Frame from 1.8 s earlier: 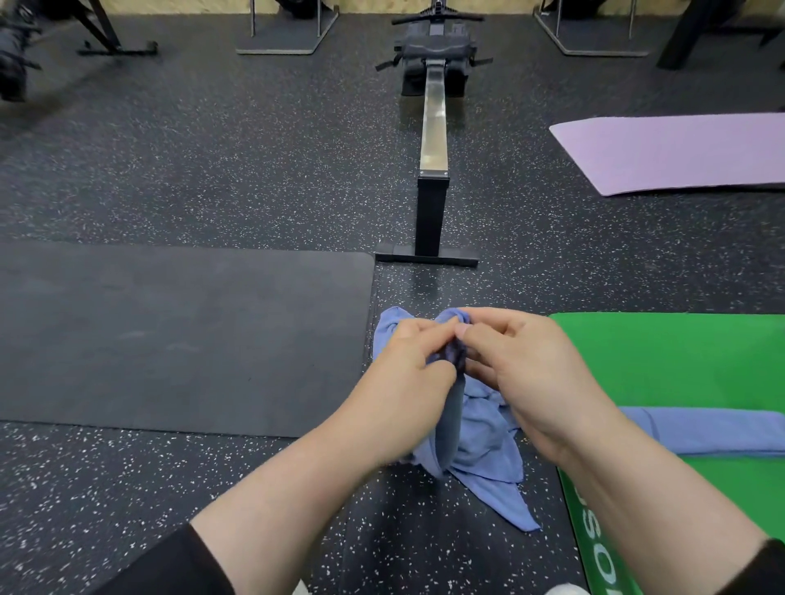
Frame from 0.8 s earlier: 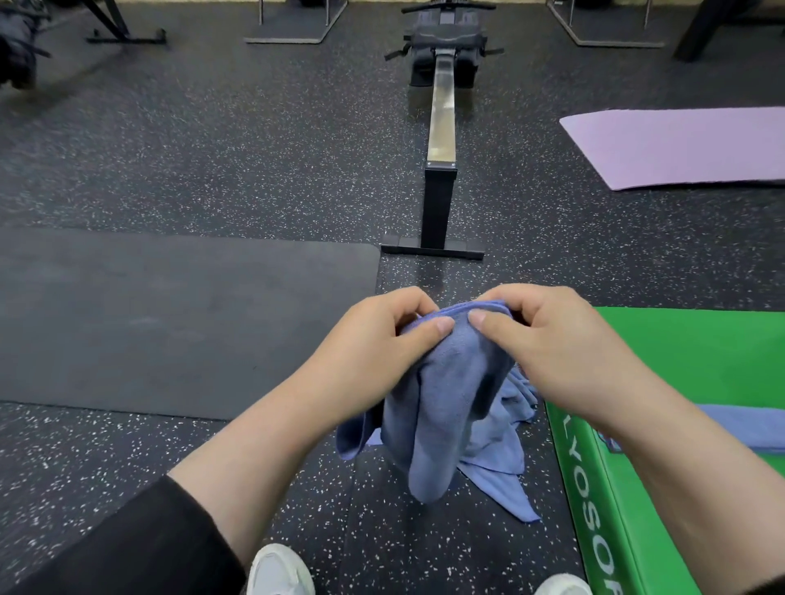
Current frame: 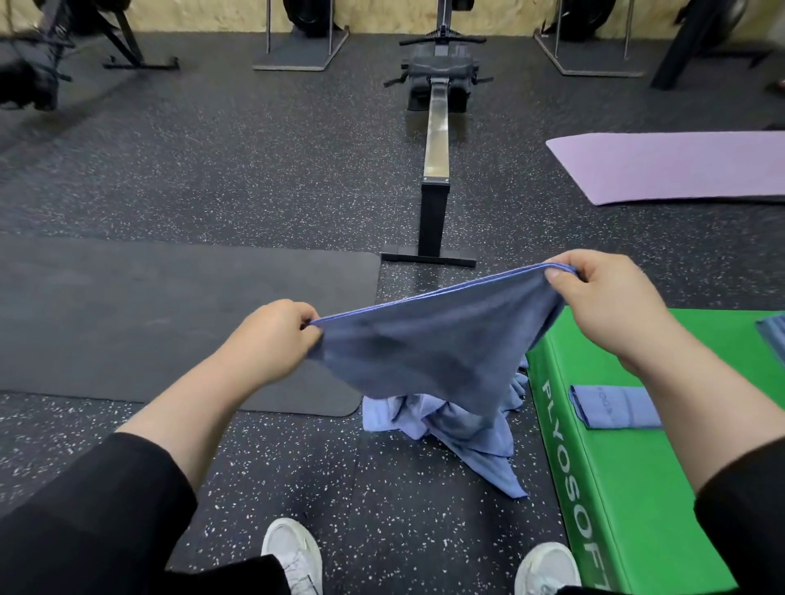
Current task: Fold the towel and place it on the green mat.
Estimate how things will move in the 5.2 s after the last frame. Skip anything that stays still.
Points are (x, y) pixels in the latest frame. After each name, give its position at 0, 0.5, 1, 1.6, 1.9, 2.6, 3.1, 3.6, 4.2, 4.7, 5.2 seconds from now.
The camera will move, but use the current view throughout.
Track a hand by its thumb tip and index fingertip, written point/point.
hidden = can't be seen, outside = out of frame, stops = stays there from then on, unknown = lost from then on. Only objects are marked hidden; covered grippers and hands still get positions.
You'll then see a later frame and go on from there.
blue microfiber towel: (442, 341) (454, 340) (429, 346) (444, 380) (463, 366) (435, 332) (426, 366) (424, 351) (432, 333) (439, 366) (414, 322)
left hand: (311, 327)/(314, 340) (302, 286)/(302, 304) (378, 260)/(378, 276) (431, 318)/(412, 338) (430, 359)/(408, 360) (313, 278)/(299, 301) (362, 293)/(369, 312) (414, 302)/(409, 327) (409, 295)/(421, 270) (426, 321)/(399, 315) (401, 279)/(374, 287)
right hand: (552, 268)/(539, 279) (601, 272)/(594, 282) (554, 344)/(558, 329) (448, 308)/(450, 297) (460, 304)/(473, 315) (543, 268)/(541, 291) (495, 301)/(490, 324) (433, 316)/(429, 332) (455, 303)/(441, 309) (458, 303)/(469, 318) (460, 277)/(466, 289)

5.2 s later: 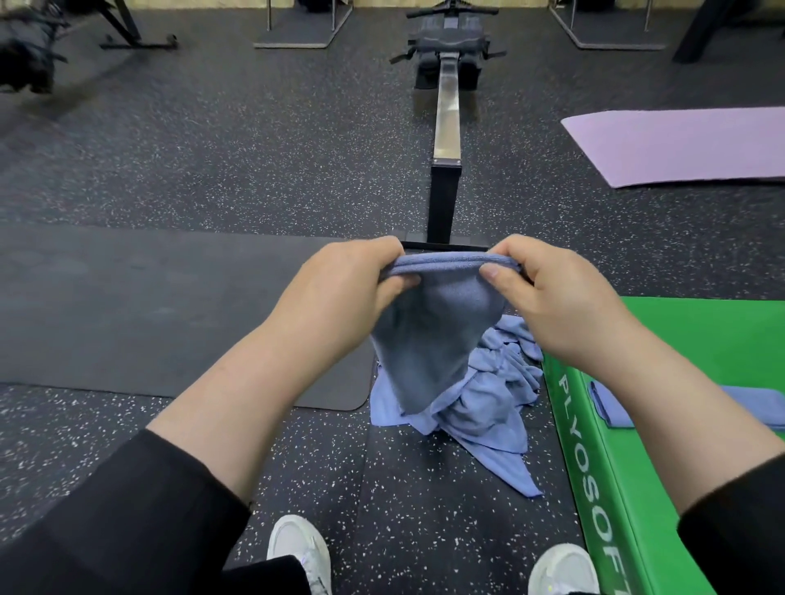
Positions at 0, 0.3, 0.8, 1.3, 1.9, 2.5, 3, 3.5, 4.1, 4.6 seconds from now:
blue microfiber towel: (432, 321) (431, 342) (440, 370) (452, 327) (434, 364) (455, 331) (471, 296) (501, 326) (654, 340) (645, 402)
left hand: (417, 273)/(386, 282) (410, 278)/(385, 294) (416, 307)/(408, 325) (420, 300)/(457, 309) (468, 334)/(457, 298) (462, 343)/(445, 328) (437, 371)/(424, 356) (384, 406)/(370, 401) (586, 355)/(582, 358) (604, 389)/(594, 378)
right hand: (484, 270)/(490, 285) (459, 300)/(473, 303) (443, 300)/(474, 325) (459, 308)/(459, 311) (455, 290)/(450, 284) (478, 228)/(458, 224) (528, 169)/(506, 166) (630, 253)/(620, 255) outside outside

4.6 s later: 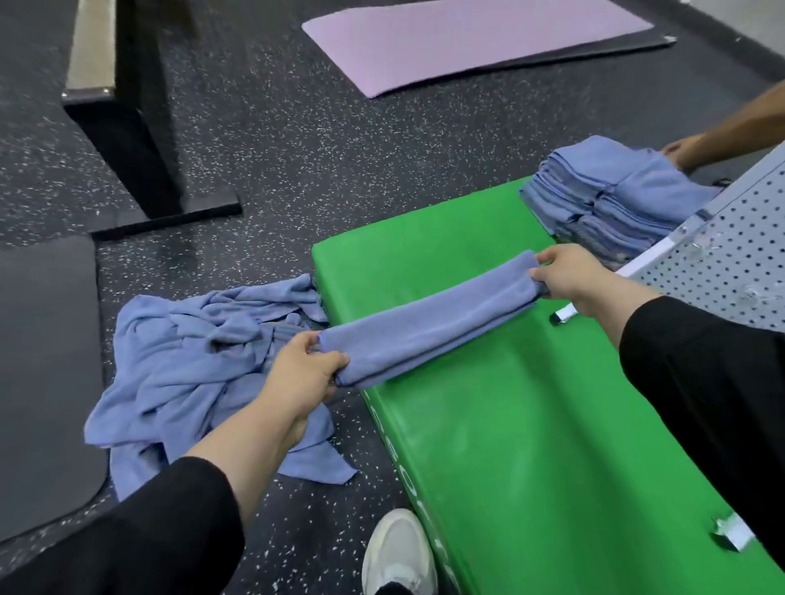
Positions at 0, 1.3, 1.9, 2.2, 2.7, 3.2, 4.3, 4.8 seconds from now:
blue microfiber towel: hidden (271, 363) (271, 363) (264, 356) (248, 304) (243, 377) (250, 365) (253, 365)
left hand: (345, 357)/(336, 345) (150, 391)/(140, 393) (40, 444)/(42, 447) (15, 436)/(20, 440) outside outside outside outside
right hand: (532, 276)/(534, 269) (227, 334)/(236, 317) (192, 371)/(208, 352) (160, 341)/(170, 347) outside outside outside outside

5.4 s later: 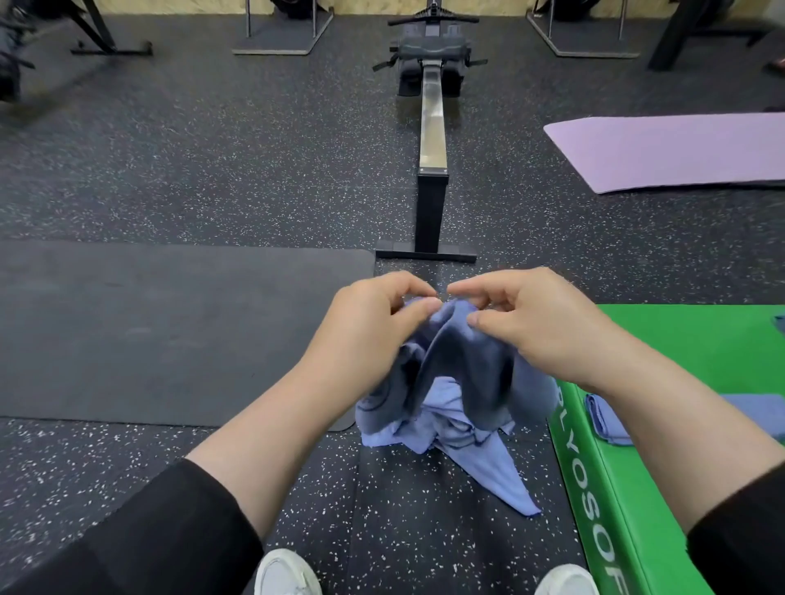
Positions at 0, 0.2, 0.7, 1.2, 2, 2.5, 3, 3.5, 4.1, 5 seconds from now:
blue microfiber towel: (460, 358) (445, 382) (437, 362) (431, 380) (426, 378) (430, 370) (435, 371) (459, 388) (452, 369) (467, 366)
left hand: (431, 299)/(434, 301) (447, 318)/(458, 308) (374, 288)/(368, 303) (408, 303)/(402, 317) (433, 299)/(442, 274) (427, 312)/(444, 270) (403, 297)/(425, 257) (455, 319)/(445, 338) (380, 348)/(358, 358) (335, 327)/(343, 322)
right hand: (478, 317)/(448, 291) (458, 324)/(441, 310) (459, 314)/(476, 329) (453, 323)/(476, 332) (442, 311)/(424, 317) (448, 316)/(428, 316) (462, 312)/(435, 315) (480, 297)/(462, 310) (538, 283)/(525, 290) (591, 292)/(573, 296)

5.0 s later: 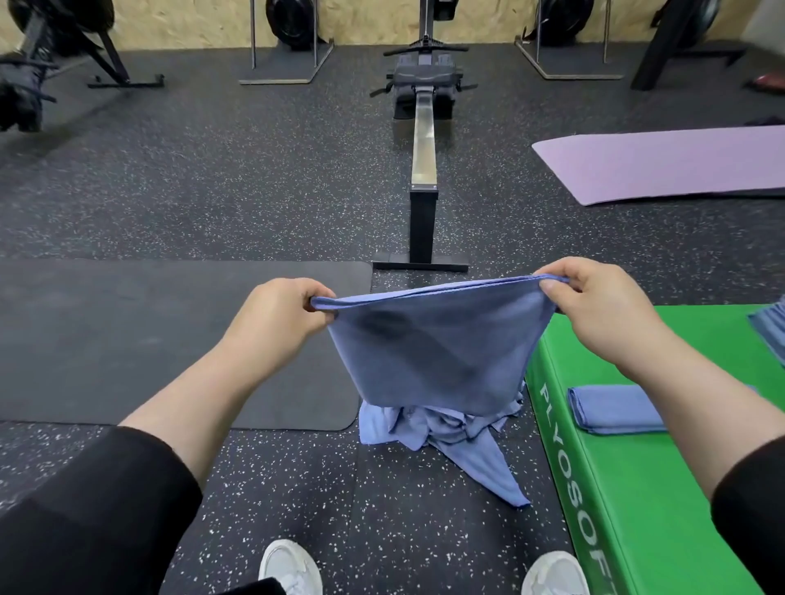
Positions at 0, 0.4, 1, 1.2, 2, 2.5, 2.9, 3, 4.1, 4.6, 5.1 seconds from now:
blue microfiber towel: (439, 346) (436, 332) (407, 338) (384, 372) (419, 355) (425, 341) (431, 322) (431, 329) (420, 320) (435, 361) (427, 333)
left hand: (328, 317)/(335, 314) (326, 263)/(334, 281) (393, 266)/(395, 274) (429, 294)/(429, 302) (375, 353)/(350, 358) (312, 303)/(310, 318) (310, 264)/(324, 280) (316, 269)/(327, 292) (427, 346)/(457, 351) (427, 351)/(398, 337) (412, 311)/(376, 312)
right hand: (545, 283)/(530, 286) (553, 271)/(539, 276) (485, 323)/(484, 279) (416, 325)/(418, 303) (469, 266)/(476, 283) (529, 265)/(531, 287) (548, 258)/(542, 282) (548, 263)/(538, 277) (436, 311)/(425, 334) (456, 317)/(433, 320) (468, 297)/(468, 309)

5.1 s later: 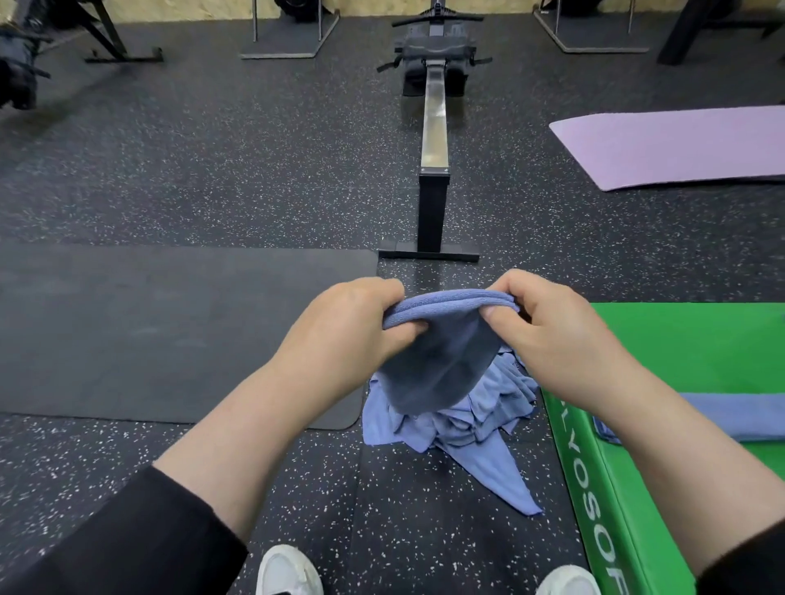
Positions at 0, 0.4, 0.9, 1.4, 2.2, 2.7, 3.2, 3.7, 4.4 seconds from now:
blue microfiber towel: (442, 350) (447, 381) (423, 369) (431, 370) (469, 361) (497, 343) (541, 361) (704, 468) (708, 480)
left hand: (424, 322)/(382, 324) (416, 324)/(419, 335) (389, 308)/(395, 262) (457, 354)/(450, 344) (466, 383)/(469, 355) (465, 426)/(452, 414) (449, 405)/(432, 398) (627, 467)/(616, 467) (631, 469)/(618, 455)
right hand: (490, 307)/(490, 321) (470, 317)/(465, 331) (423, 354)/(422, 338) (460, 304)/(451, 295) (461, 329)/(473, 328) (547, 262)/(541, 260) (667, 320)/(649, 320) outside (782, 473)/outside

